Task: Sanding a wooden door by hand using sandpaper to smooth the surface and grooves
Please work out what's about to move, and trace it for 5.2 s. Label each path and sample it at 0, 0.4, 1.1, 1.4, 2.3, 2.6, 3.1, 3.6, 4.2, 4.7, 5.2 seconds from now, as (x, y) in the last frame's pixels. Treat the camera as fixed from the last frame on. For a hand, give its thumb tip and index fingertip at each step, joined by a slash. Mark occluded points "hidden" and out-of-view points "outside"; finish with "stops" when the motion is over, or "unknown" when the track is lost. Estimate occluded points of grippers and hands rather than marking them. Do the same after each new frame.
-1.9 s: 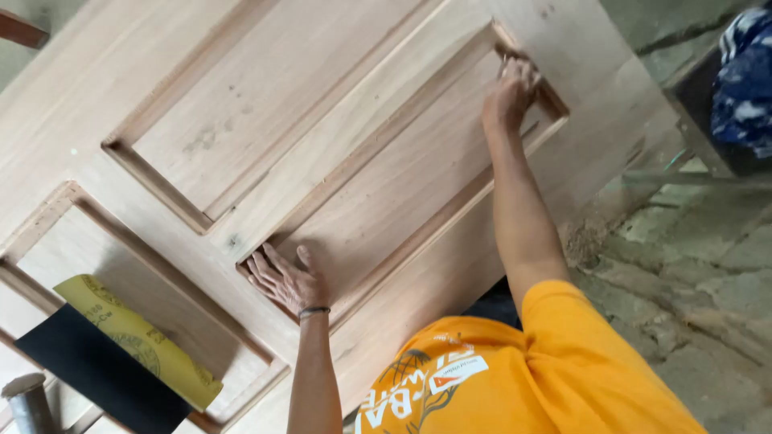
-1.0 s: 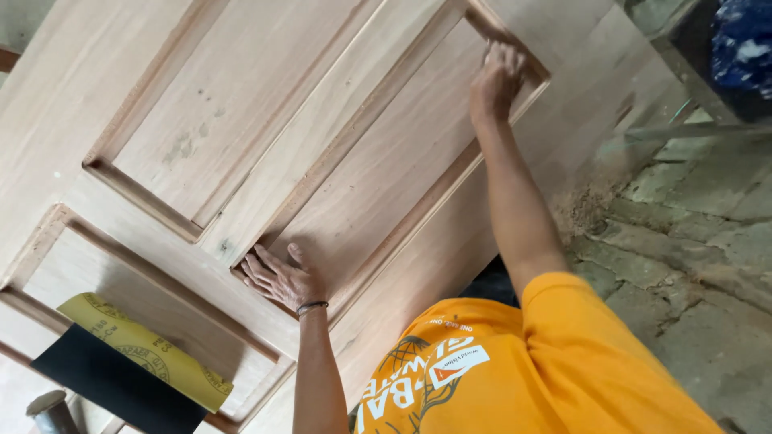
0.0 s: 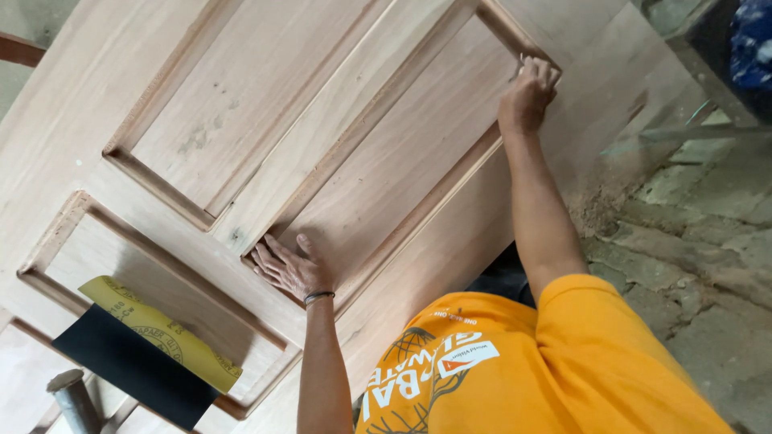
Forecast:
small folded piece of sandpaper: (521, 63) (521, 80) hidden hidden hidden hidden hidden hidden (367, 133) (374, 123) (372, 106)
left hand: (300, 236)/(267, 237) (302, 233)/(266, 232) (306, 238)/(270, 236) (399, 165)/(356, 157) (344, 224)/(311, 259) (434, 119)/(400, 98) (325, 206)/(297, 204) (292, 240)/(265, 248) (362, 142)/(321, 169) (363, 144)/(324, 168) (361, 151)/(326, 171)
right hand: (523, 66)/(525, 58) (524, 82)/(528, 73) (497, 69)/(498, 54) (570, 39)/(564, 27) outside (519, 16)/outside (402, 50)/(384, 46) (361, 136)/(344, 137) (379, 133)/(368, 130) (382, 126)/(375, 117) (375, 105)/(374, 99)

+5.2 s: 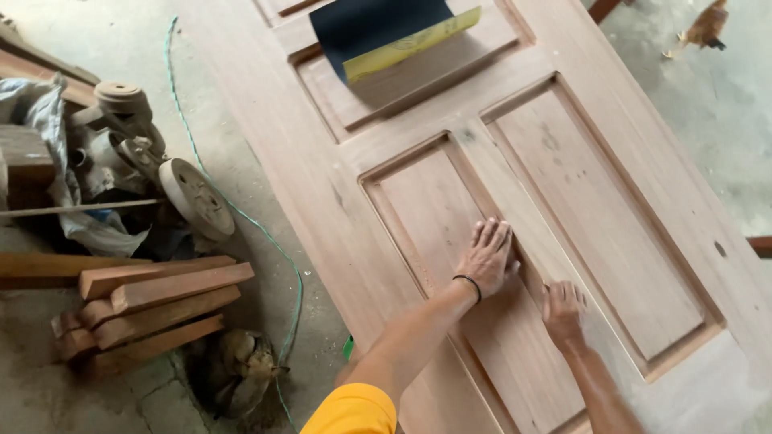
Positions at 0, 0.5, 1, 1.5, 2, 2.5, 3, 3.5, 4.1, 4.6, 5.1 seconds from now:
small folded piece of sandpaper: (545, 288) (552, 288) (529, 255) (539, 268) (520, 239) (538, 255) (513, 222) (522, 243) (481, 183) (479, 162) (467, 147)
left hand: (519, 267)/(510, 230) (520, 263)/(513, 228) (489, 240)/(506, 235) (475, 235)/(486, 223) (468, 224)/(473, 215) (472, 228)/(476, 219) (473, 228)/(477, 221) (474, 229)/(478, 221) (466, 228)/(472, 212) stops
right hand: (546, 291)/(551, 291) (548, 286)/(552, 289) (532, 255)/(534, 265) (543, 268)/(543, 278) (517, 239)/(525, 249) (531, 251)/(535, 255) (502, 218)/(509, 222) (510, 238)/(518, 240) (481, 181)/(482, 179) (475, 162)/(479, 159) (470, 149)/(467, 151)

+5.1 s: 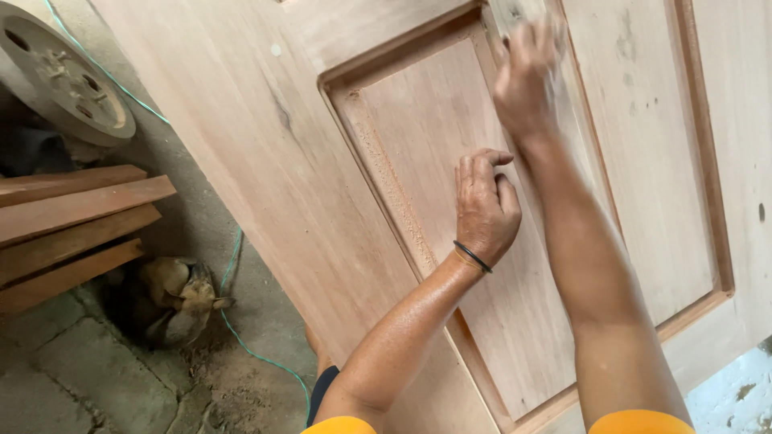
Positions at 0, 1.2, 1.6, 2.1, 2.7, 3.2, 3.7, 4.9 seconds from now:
small folded piece of sandpaper: (507, 43) (589, 313) (585, 330) (578, 308) (587, 322) (612, 376) (596, 368) (588, 322)
left hand: (493, 182)/(507, 160) (495, 179)/(508, 164) (505, 180)/(516, 166) (493, 169)/(504, 157) (498, 180)/(507, 163) (518, 199)/(540, 190) (490, 173)/(487, 172) (537, 210)/(549, 200)
right hand: (511, 48)/(507, 50) (590, 315)/(595, 310) (587, 332)/(586, 329) (579, 308)/(577, 315) (594, 326)/(583, 325) (607, 379)/(615, 373) (594, 365)/(603, 370) (585, 323)/(586, 320)

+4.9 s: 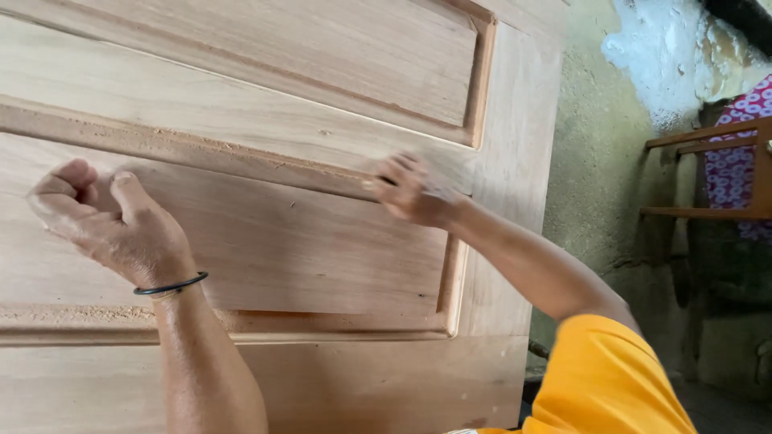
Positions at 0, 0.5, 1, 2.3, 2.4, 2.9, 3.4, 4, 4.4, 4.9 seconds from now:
small folded piece of sandpaper: (381, 182) hidden hidden (475, 188) (468, 171) (486, 140) (486, 122) (499, 48) (485, 79) (473, 126)
left hand: (120, 191)/(91, 180) (115, 183)/(82, 170) (9, 209)/(29, 187) (22, 193)/(33, 167) (22, 187)/(39, 162) (24, 187)/(47, 166) (31, 179)/(56, 166) (36, 168)/(59, 166) (31, 159)/(55, 157) (33, 169)/(50, 161)
right hand: (385, 183)/(373, 185) (317, 167)/(317, 163) unknown

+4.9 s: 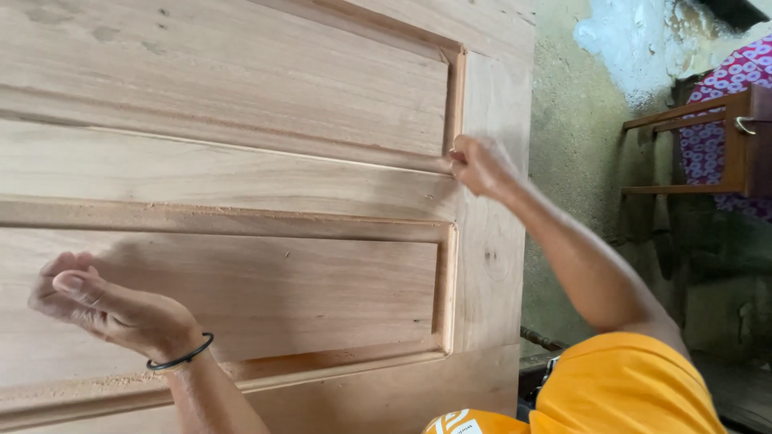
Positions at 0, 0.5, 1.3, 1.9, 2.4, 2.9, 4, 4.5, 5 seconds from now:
small folded piece of sandpaper: (456, 157) (461, 146) hidden hidden (324, 161) hidden hidden (272, 153) (308, 152)
left hand: (60, 283)/(70, 265) (65, 283)/(83, 265) (76, 273)/(90, 258) (79, 276)/(94, 256) (85, 280)/(88, 259) (60, 282)/(60, 259) (94, 264)/(85, 240) (106, 260)/(83, 243) (87, 268)/(76, 247)
right hand: (453, 155)/(458, 164) (459, 154)/(468, 163) (463, 76)/(464, 76) (389, 168)/(412, 180) (325, 159)/(322, 162) outside (228, 144)/(202, 135) (283, 166)/(258, 149) (330, 159)/(300, 141)

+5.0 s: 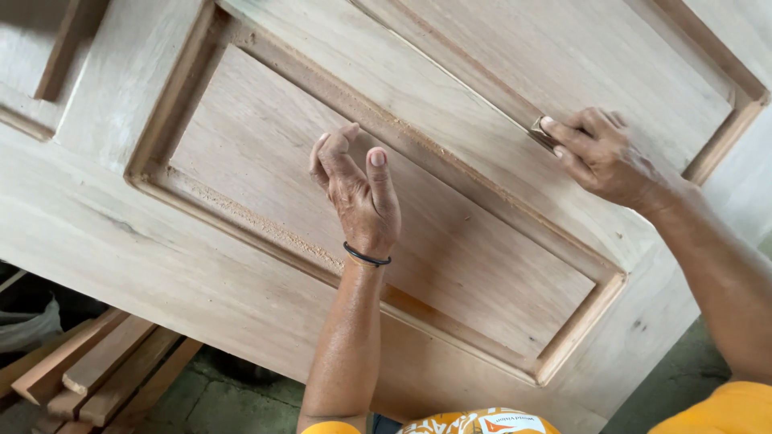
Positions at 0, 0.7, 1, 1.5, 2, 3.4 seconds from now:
small folded piece of sandpaper: (544, 134) (450, 66) (368, 10) (356, 5) (573, 158) (506, 112)
left hand: (373, 155)/(355, 130) (380, 155)/(364, 131) (370, 156)/(358, 131) (367, 157)/(353, 132) (413, 163)/(393, 144) (453, 137)/(424, 125)
right hand: (559, 150)/(546, 120) (470, 72)/(442, 43) (392, 16)/outside (383, 12)/outside (591, 172)/(571, 142) (528, 134)/(524, 128)

